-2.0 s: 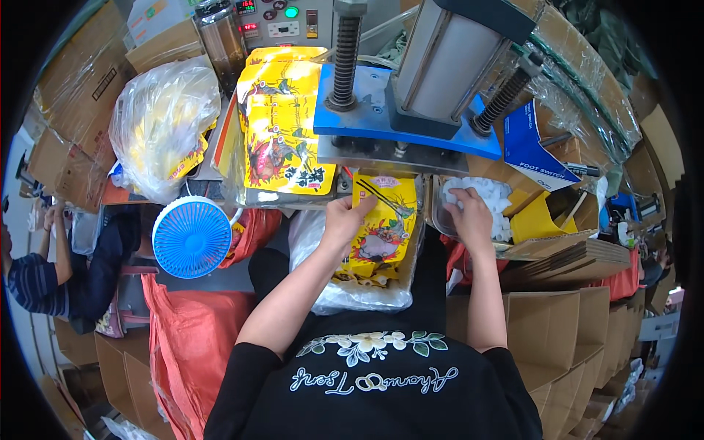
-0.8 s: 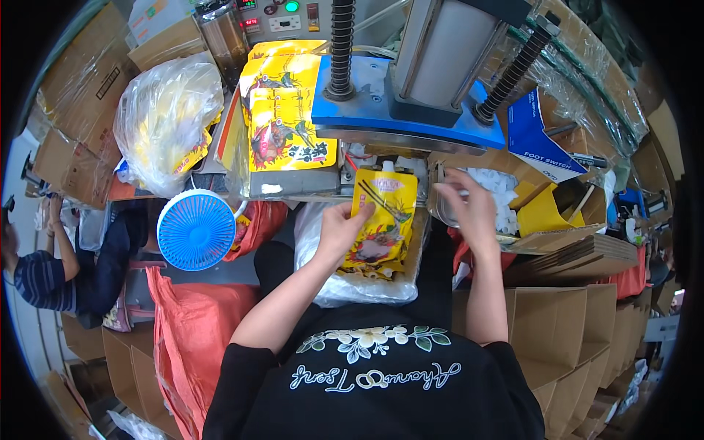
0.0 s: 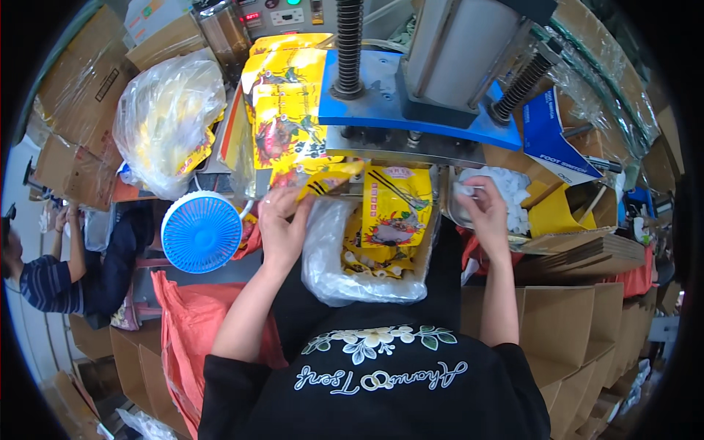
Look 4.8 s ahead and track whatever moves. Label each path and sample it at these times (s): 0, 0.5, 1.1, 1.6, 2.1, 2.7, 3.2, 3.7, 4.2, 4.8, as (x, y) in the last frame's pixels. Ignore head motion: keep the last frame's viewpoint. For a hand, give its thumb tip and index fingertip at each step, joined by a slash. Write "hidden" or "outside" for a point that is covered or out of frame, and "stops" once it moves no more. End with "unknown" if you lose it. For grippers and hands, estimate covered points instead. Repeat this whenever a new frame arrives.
yellow printed pouch: (316, 176) (386, 231) (390, 209) (390, 209) hidden hidden hidden hidden hidden hidden
yellow printed pouch: hidden (293, 142) (293, 142) (302, 177) (377, 227) (386, 223) (387, 209) (387, 209) hidden hidden
yellow printed pouch: hidden hidden hidden hidden (292, 140) (292, 140) (292, 140) (321, 186) (387, 227) (391, 205)
white plastic spout: (464, 189) (403, 207) hidden hidden hidden hidden hidden hidden hidden hidden
white plastic spout: hidden hidden hidden (471, 204) (457, 198) (403, 190) hidden hidden hidden hidden
white plastic spout: hidden hidden hidden hidden hidden hidden hidden (454, 195) (400, 191) hidden
left hand: (309, 199)/(308, 195) (367, 234)/(367, 234) (360, 172)/(357, 175) (300, 194)/(300, 186) (360, 229)/(357, 227) (373, 221)/(373, 225) (365, 180)/(365, 181) (318, 207)/(317, 201) (373, 228)/(371, 230) (342, 159)/(327, 146)
right hand: (459, 196)/(463, 184) (402, 220)/(397, 202) (466, 207)/(470, 197) (468, 214)/(469, 192) (456, 203)/(451, 189) (415, 205)/(414, 180) (464, 193)/(468, 176) (445, 199)/(453, 189) (404, 207)/(410, 186) (464, 192)/(473, 179)

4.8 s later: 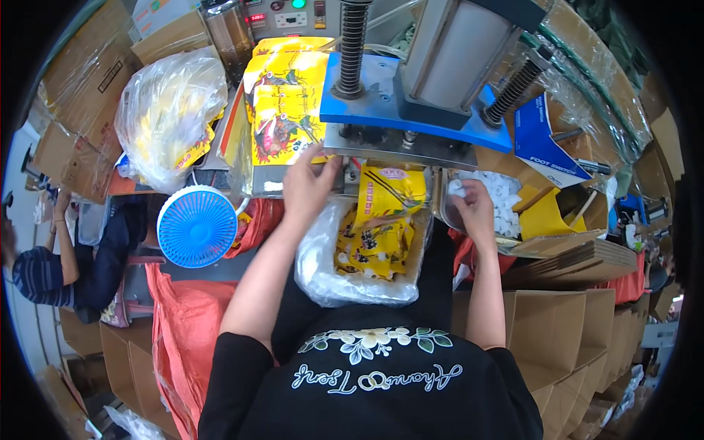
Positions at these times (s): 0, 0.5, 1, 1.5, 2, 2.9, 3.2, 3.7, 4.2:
yellow printed pouch: (289, 139) (319, 194) (382, 216) (385, 205) (385, 205) hidden hidden hidden hidden
yellow printed pouch: hidden hidden (294, 140) (310, 168) (328, 200) (381, 210) (389, 205) hidden hidden
yellow printed pouch: hidden hidden hidden hidden hidden (287, 139) (298, 166) (364, 232) (388, 209)
white plastic spout: (456, 189) (428, 195) (391, 174) hidden hidden hidden hidden hidden hidden
white plastic spout: hidden hidden hidden (449, 185) (421, 198) hidden hidden hidden hidden
white plastic spout: hidden hidden hidden hidden hidden hidden (471, 198) (388, 226) hidden
left hand: (338, 160)/(324, 148) (322, 215)/(323, 208) (372, 209)/(372, 217) (322, 165)/(308, 147) (324, 222)/(325, 217) (368, 187)/(372, 194) (320, 198)/(307, 165) (356, 245)/(354, 240) (380, 191)/(384, 197)
right hand: (457, 196)/(465, 183) (427, 204)/(431, 192) (426, 190)/(434, 172) (446, 186)/(449, 179) (423, 207)/(421, 192) (463, 210)/(468, 201) (467, 196)/(470, 190) (391, 230)/(391, 214) (474, 195)/(478, 190)

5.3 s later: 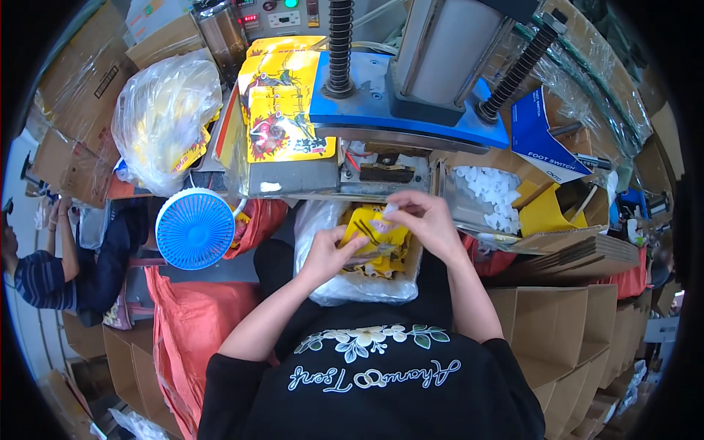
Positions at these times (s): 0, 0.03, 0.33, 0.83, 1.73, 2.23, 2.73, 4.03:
yellow printed pouch: (374, 228) (376, 227) (387, 209) (387, 205) hidden hidden hidden hidden
yellow printed pouch: (290, 136) (290, 136) (290, 136) (291, 148) (368, 244) (383, 232) (381, 212) hidden
yellow printed pouch: hidden hidden hidden hidden hidden (286, 135) (286, 135) (350, 211)
left hand: (362, 239)/(359, 240) (365, 233)/(362, 236) (380, 188)/(383, 196) (318, 184)/(298, 148) (357, 251)/(352, 245) (371, 240)/(367, 243) (376, 189)/(377, 196) (343, 229)/(343, 226)
right hand: (392, 217)/(392, 198) (397, 212)/(397, 193) (491, 198)/(502, 190) (452, 198)/(457, 191) (405, 228)/(399, 223) (403, 212)/(399, 196) (461, 191)/(465, 178) (425, 206)/(425, 195)

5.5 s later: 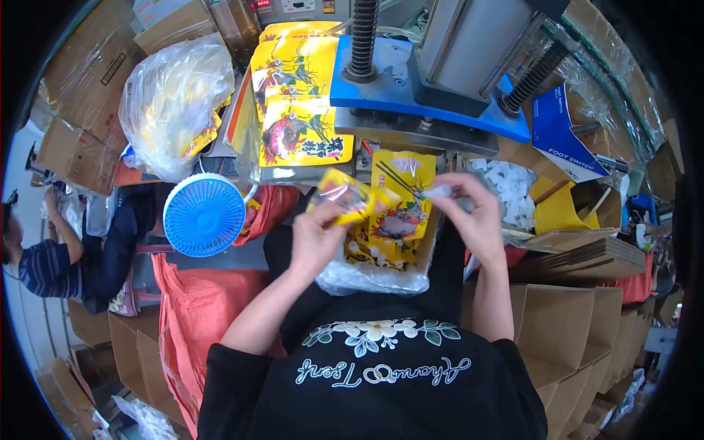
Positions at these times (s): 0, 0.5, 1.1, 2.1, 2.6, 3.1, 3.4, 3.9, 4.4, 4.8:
yellow printed pouch: (350, 198) (396, 207) (404, 193) hidden hidden hidden hidden hidden hidden hidden
yellow printed pouch: (306, 140) (306, 140) (304, 144) (400, 207) (404, 193) (404, 193) hidden hidden hidden hidden
yellow printed pouch: hidden hidden hidden (306, 141) (307, 141) (353, 200) (393, 224) (399, 200) (406, 198) hidden
yellow printed pouch: hidden hidden hidden hidden hidden (304, 139) (304, 139) (304, 139) (311, 160) (386, 233)
white plastic spout: (438, 191) (404, 157) hidden hidden hidden hidden hidden hidden hidden hidden
white plastic spout: hidden hidden hidden hidden hidden (438, 196) (414, 206) hidden hidden hidden
white plastic spout: hidden hidden hidden hidden hidden hidden hidden hidden (480, 186) (399, 220)
left hand: (346, 220)/(348, 212) (386, 199)/(387, 209) (336, 178)/(321, 147) (392, 190)/(394, 197) (336, 170)/(324, 149) (353, 222)/(354, 214) (375, 227)/(373, 228) (384, 174)/(388, 183) (303, 188)/(306, 179) (369, 238)/(366, 234)
right hand: (438, 201)/(439, 184) (453, 187)/(456, 167) (485, 182)/(488, 170) (476, 179)/(483, 165) (478, 189)/(480, 177) (439, 204)/(439, 193) (413, 213)/(410, 196) (470, 198)/(471, 178) (479, 190)/(477, 177) (412, 217)/(411, 210)

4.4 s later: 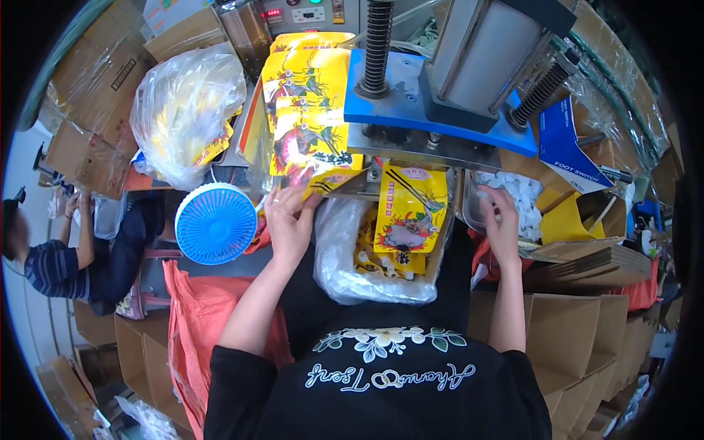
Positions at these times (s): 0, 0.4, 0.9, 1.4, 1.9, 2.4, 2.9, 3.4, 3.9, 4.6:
yellow printed pouch: (319, 172) (392, 244) (409, 211) (412, 204) hidden hidden hidden hidden hidden hidden
yellow printed pouch: hidden (313, 150) (313, 150) (320, 173) (394, 241) (406, 212) (411, 209) hidden hidden hidden
yellow printed pouch: hidden hidden hidden hidden (314, 151) (314, 151) (317, 168) (398, 240) (408, 213) (406, 209)
yellow printed pouch: hidden hidden hidden hidden hidden hidden hidden (313, 151) (313, 151) (316, 168)
white plastic spout: (484, 196) (405, 231) hidden hidden hidden hidden hidden hidden hidden hidden
white plastic spout: hidden hidden hidden (497, 198) (412, 223) hidden hidden hidden hidden hidden
white plastic spout: hidden hidden hidden hidden hidden hidden (481, 191) (416, 222) hidden hidden
left hand: (311, 199)/(313, 191) (375, 249)/(373, 244) (399, 192)/(405, 200) (318, 197)/(313, 186) (377, 247)/(376, 247) (395, 190)/(401, 198) (314, 193)/(312, 182) (383, 247)/(381, 246) (401, 193)/(405, 199) (311, 195)/(315, 180)
right hand: (483, 200)/(482, 187) (418, 228)/(416, 221) (496, 201)/(501, 189) (494, 204)/(494, 189) (413, 230)/(414, 217) (488, 187)/(492, 175) (476, 195)/(482, 184) (417, 230)/(421, 214) (513, 210)/(523, 202) (490, 223)/(493, 214)

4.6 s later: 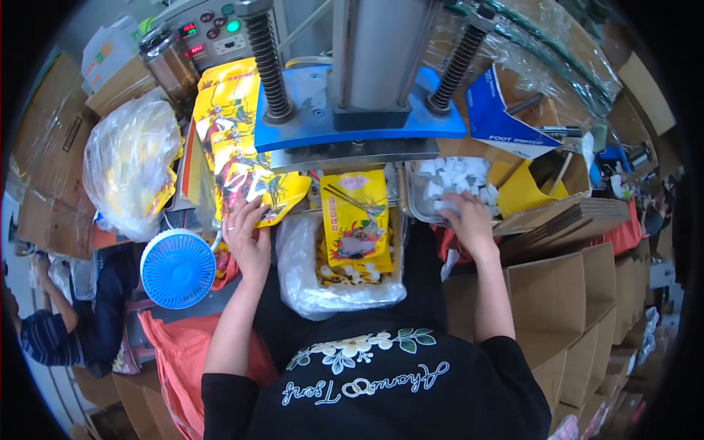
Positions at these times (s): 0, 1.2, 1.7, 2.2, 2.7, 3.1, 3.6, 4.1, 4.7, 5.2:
yellow printed pouch: (262, 195) (346, 242) (350, 239) (355, 234) (356, 219) (356, 219) hidden hidden hidden hidden
yellow printed pouch: hidden (255, 176) (255, 176) (255, 176) (255, 176) (271, 195) (355, 243) (354, 220) (360, 213) hidden
yellow printed pouch: hidden hidden hidden hidden hidden hidden (253, 172) (253, 172) (277, 197) (353, 243)
white plastic spout: hidden (427, 206) (421, 202) (362, 198) hidden hidden hidden hidden hidden hidden
white plastic spout: hidden hidden hidden hidden hidden (424, 186) (369, 222) hidden hidden hidden
white plastic spout: hidden hidden hidden hidden hidden hidden hidden hidden (459, 175) (368, 223)
left hand: (262, 221)/(262, 206) (335, 248)/(338, 248) (341, 251)/(337, 249) (346, 238)/(346, 243) (331, 197)/(328, 192) (268, 217)/(263, 211) (340, 251)/(338, 252) (338, 197)/(341, 200) (262, 217)/(263, 214) (345, 260)/(343, 260)
right hand: (446, 211)/(448, 201) (428, 207)/(424, 199) (413, 206)/(415, 198) (380, 202)/(383, 189) (433, 183)/(431, 170) (425, 191)/(422, 177) (371, 229)/(366, 214) (428, 196)/(426, 180) (455, 174)/(461, 167) (371, 233)/(364, 218)

